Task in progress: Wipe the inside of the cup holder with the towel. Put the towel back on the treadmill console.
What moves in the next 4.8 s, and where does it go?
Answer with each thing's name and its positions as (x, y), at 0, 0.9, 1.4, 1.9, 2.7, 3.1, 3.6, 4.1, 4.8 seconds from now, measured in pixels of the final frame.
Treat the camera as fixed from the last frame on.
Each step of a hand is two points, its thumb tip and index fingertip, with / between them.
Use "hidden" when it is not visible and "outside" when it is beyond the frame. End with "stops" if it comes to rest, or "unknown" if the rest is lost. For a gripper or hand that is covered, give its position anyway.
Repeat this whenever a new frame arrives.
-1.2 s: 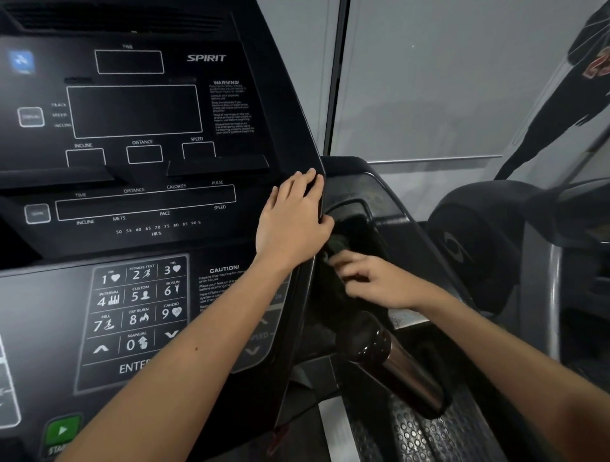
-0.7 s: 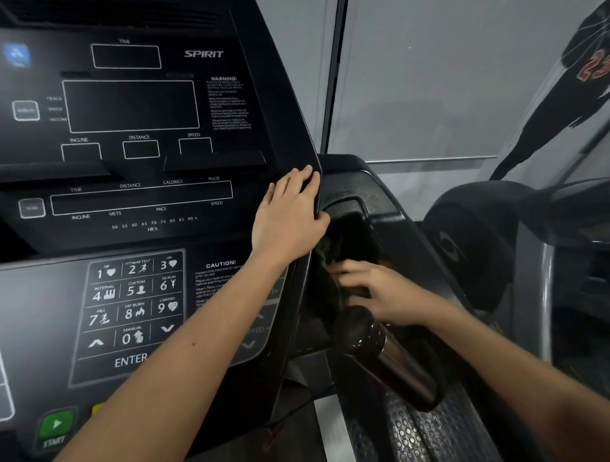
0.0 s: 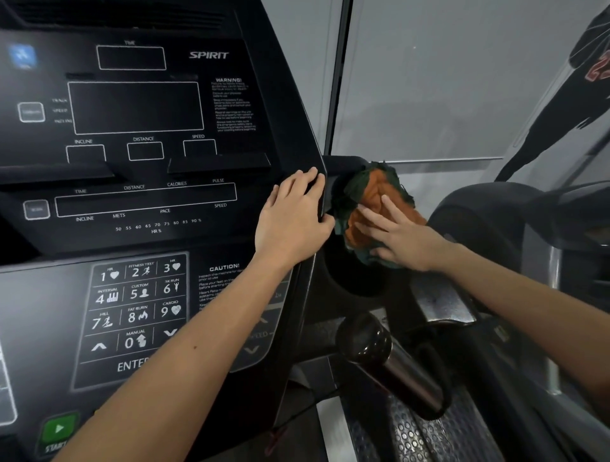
orange and green towel: (378, 211) (370, 269) (348, 216) (356, 242) (356, 250) (350, 205) (263, 248) (86, 209) (51, 85)
left hand: (329, 207)/(321, 164) (328, 206)/(320, 163) (328, 206)/(319, 162) (327, 206)/(319, 163) (331, 205)/(323, 166) (347, 229)/(332, 193) (196, 171)/(212, 166) outside/(11, 141) (45, 138)/outside
right hand: (371, 252)/(359, 219) (356, 309)/(349, 294) (313, 259)/(313, 218) (334, 268)/(330, 263) (355, 231)/(342, 242) (365, 171)/(352, 172) (302, 158)/(295, 167) (118, 193)/(120, 125) (60, 103)/(77, 8)

